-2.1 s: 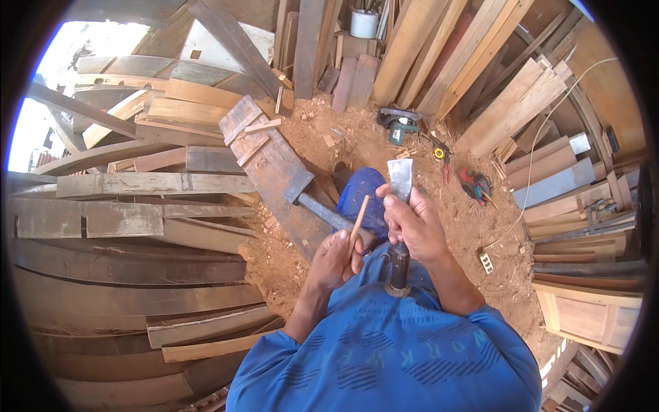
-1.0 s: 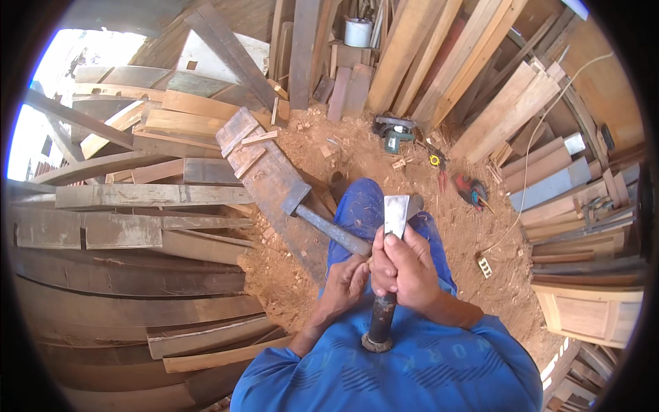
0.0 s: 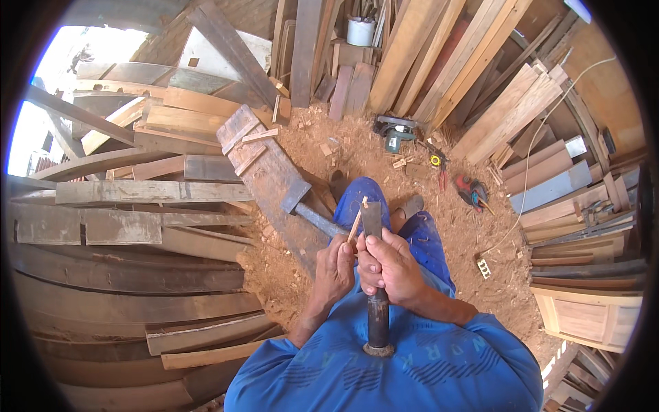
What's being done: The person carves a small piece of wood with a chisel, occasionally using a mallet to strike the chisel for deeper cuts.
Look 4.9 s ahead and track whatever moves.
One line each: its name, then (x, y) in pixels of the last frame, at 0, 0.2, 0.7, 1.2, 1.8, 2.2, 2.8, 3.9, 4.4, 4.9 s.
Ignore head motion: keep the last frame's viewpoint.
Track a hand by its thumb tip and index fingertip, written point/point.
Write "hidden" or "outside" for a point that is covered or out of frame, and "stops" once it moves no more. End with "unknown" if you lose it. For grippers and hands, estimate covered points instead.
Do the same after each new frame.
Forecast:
wide chisel with dark handle: (376, 274) (412, 252) (414, 223) (405, 227) (379, 275) (397, 250) (368, 281) (368, 277) (438, 217) (435, 252)
thin rounded wooden peg: (355, 227) (372, 270) (375, 229) (370, 211) (365, 224) (352, 204) (364, 198) (362, 193) (379, 230) (403, 223)
left hand: (349, 244)/(356, 248) (362, 280)/(361, 284) (371, 239)/(371, 237) (357, 226)/(368, 240) (353, 239)/(358, 253) (344, 223)/(355, 233) (346, 216)/(358, 223) (341, 210)/(361, 221) (360, 239)/(362, 238) (390, 230)/(390, 212)
right hand: (375, 234)/(367, 247) (420, 215)/(409, 223) (394, 205)/(397, 208) (411, 192)/(399, 189) (384, 237)/(373, 244) (407, 209)/(396, 211) (361, 245)/(352, 252) (360, 241)/(353, 247) (424, 197)/(414, 202) (420, 236)/(419, 241)

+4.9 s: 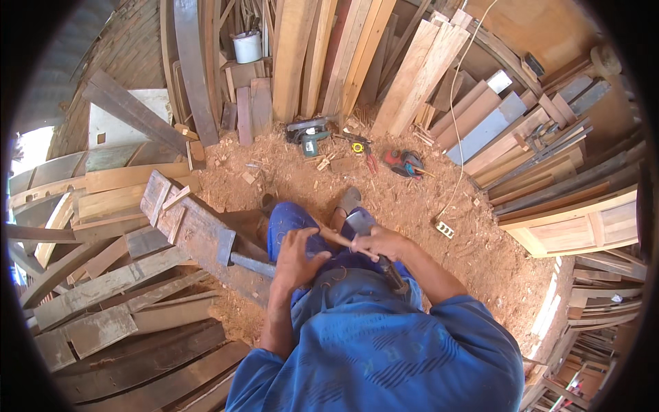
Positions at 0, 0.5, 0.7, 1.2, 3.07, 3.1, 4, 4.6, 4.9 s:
wide chisel with dark handle: (378, 252) (435, 184) (399, 224) (381, 236) (201, 290) (202, 289) (214, 293) stops
dark square-headed mallet: (249, 264) (249, 264) (249, 264) (249, 264) (228, 272) (225, 273) (132, 362) (142, 365) (148, 311)
flat wooden strip: (177, 225) (177, 225) (177, 225) (184, 220) (241, 304) stops
left hand: (321, 250)/(315, 234) (261, 245)/(255, 238) (242, 236)/(233, 229) (189, 231)/(182, 230) (203, 273)/(202, 275) (204, 273)/(203, 274) (213, 278)/(213, 280) stops
right hand: (356, 242)/(358, 246) (430, 154)/(431, 161) (389, 200)/(390, 207) (363, 222)/(365, 227) (243, 290)/(240, 274) (242, 292)/(237, 275) (135, 331)/(123, 312) (135, 345)/(124, 310) (161, 317)/(151, 300)

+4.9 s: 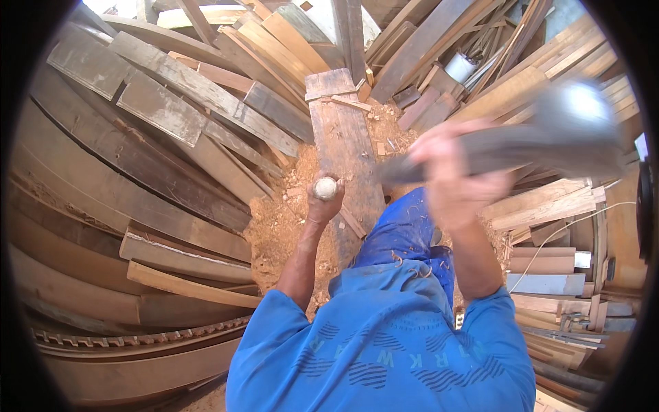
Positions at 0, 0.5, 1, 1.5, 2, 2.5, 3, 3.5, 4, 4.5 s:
wide chisel with dark handle: (325, 190) (315, 191) (397, 230) (410, 243) (412, 246) (413, 249) (420, 246) (419, 242) (448, 232) (438, 229)
dark square-headed mallet: (515, 146) (372, 189) (380, 203) stops
flat wooden strip: (350, 220) (350, 220) (366, 212) (360, 215) (369, 213) (366, 227) (385, 216) (391, 207) (380, 201) (344, 215)
left hand: (342, 181)/(338, 181) (335, 183)/(329, 177) (416, 249)/(428, 233) (363, 194)/(358, 191) (368, 196)/(375, 222) (370, 208)/(378, 235) (382, 208)/(382, 233) (386, 203)/(387, 224) (377, 206)/(382, 213) (345, 215)/(339, 218)
right hand: (437, 152)/(443, 135) (357, 197)/(363, 188) (385, 204)/(382, 206) (402, 229)/(394, 234) (399, 233)/(405, 236) (401, 235)/(399, 241) (408, 230)/(411, 232) (410, 224)/(414, 230) (444, 215)/(437, 221) (441, 207)/(432, 208)

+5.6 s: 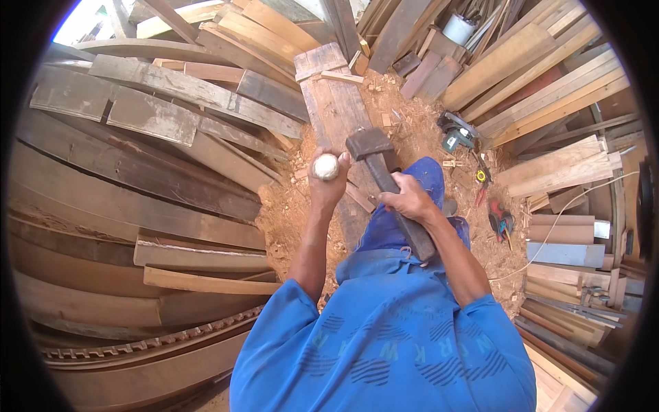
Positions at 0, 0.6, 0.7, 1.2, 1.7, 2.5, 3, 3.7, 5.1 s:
wide chisel with dark handle: (326, 169) (344, 176) (346, 182) (334, 191) (369, 208) (432, 225) (447, 221) (432, 208) (452, 216)
dark square-headed mallet: (387, 185) (496, 141) (522, 149) (385, 182) (393, 193) (434, 184) stops
flat wooden strip: (356, 196) (356, 196) (356, 196) (356, 196) (374, 190) (397, 183) (398, 173) (415, 188) (435, 183)
narrow split wooden stick: hidden hidden hidden hidden hidden hidden hidden (409, 170) (383, 206)
left hand: (346, 156)/(341, 159) (361, 167)/(359, 168) (363, 171)/(360, 171) (350, 176)/(347, 174) (384, 209)/(386, 190) (385, 168)/(400, 182) (390, 172)/(400, 184) (398, 177)/(405, 186) (422, 199)/(420, 199)
right hand: (382, 198)/(385, 188) (446, 188)/(457, 162) (457, 178)/(471, 154) (391, 191)/(393, 171) (374, 193)/(380, 176) (414, 212)/(408, 215) (428, 204)/(421, 209) (417, 191)/(412, 187) (444, 192)/(439, 193)

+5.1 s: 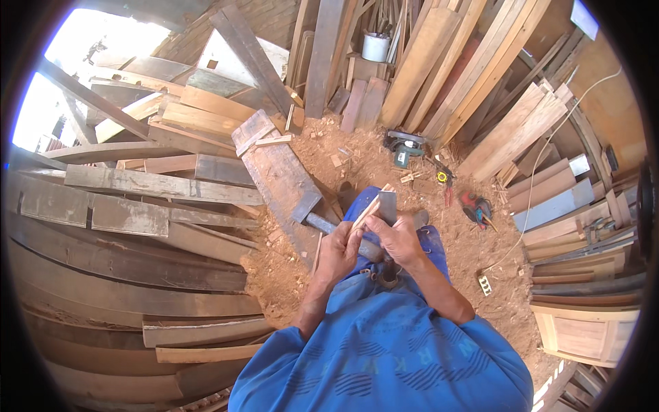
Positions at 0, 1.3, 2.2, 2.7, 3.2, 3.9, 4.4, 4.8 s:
wide chisel with dark handle: (388, 237) (403, 237) (396, 238) (411, 220) (409, 227) (355, 284) (378, 275) (353, 282)
flat wooden strip: (367, 212) (325, 185) (326, 198) (364, 233) (357, 214) (337, 204) (345, 248) (343, 202)
left hand: (358, 231)/(359, 232) (331, 197)/(342, 202) (325, 202)/(338, 192) (317, 225)/(327, 214) (356, 221)/(364, 227) (326, 216)/(341, 225) (344, 253)/(358, 261) (333, 215)/(346, 221)
right hand: (371, 219)/(370, 221) (394, 219)/(388, 225) (387, 209)/(379, 214) (389, 219)/(395, 219) (419, 194)/(407, 187) (344, 252)/(338, 259) (378, 253)/(366, 257) (347, 247)/(339, 256)

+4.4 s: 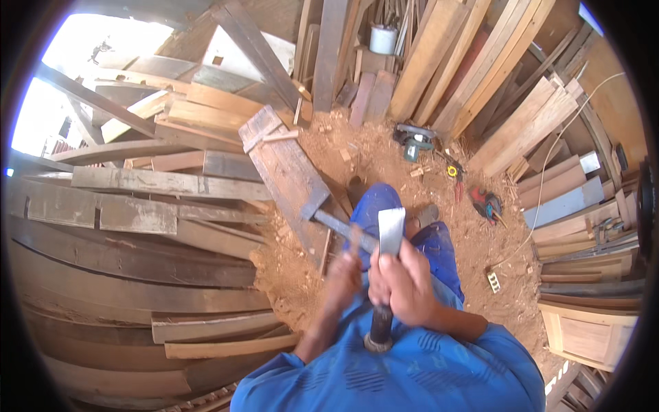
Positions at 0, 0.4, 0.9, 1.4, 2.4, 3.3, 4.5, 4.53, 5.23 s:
wide chisel with dark handle: (386, 276) (360, 281) (402, 272) (354, 278) (360, 283) (370, 267) (361, 284) stops
flat wooden strip: (354, 245) (353, 200) (350, 264) (348, 194) (354, 194) (346, 190) (352, 203) (357, 205) (352, 197)
left hand: (353, 251)/(366, 259) (343, 213)/(356, 219) (349, 274)/(354, 280) (336, 208)/(353, 212) (339, 207)/(353, 220) (344, 208)/(350, 213) (340, 225)/(346, 238) (345, 230)/(349, 242) (337, 211)/(352, 224)
right hand: (386, 255)/(375, 258) (355, 247)/(347, 255) (404, 248)/(390, 249) (349, 245)/(341, 254) (349, 253)/(344, 260) (368, 236)/(359, 241) (355, 254)/(349, 263) (362, 254)/(357, 263) (352, 253)/(346, 260)

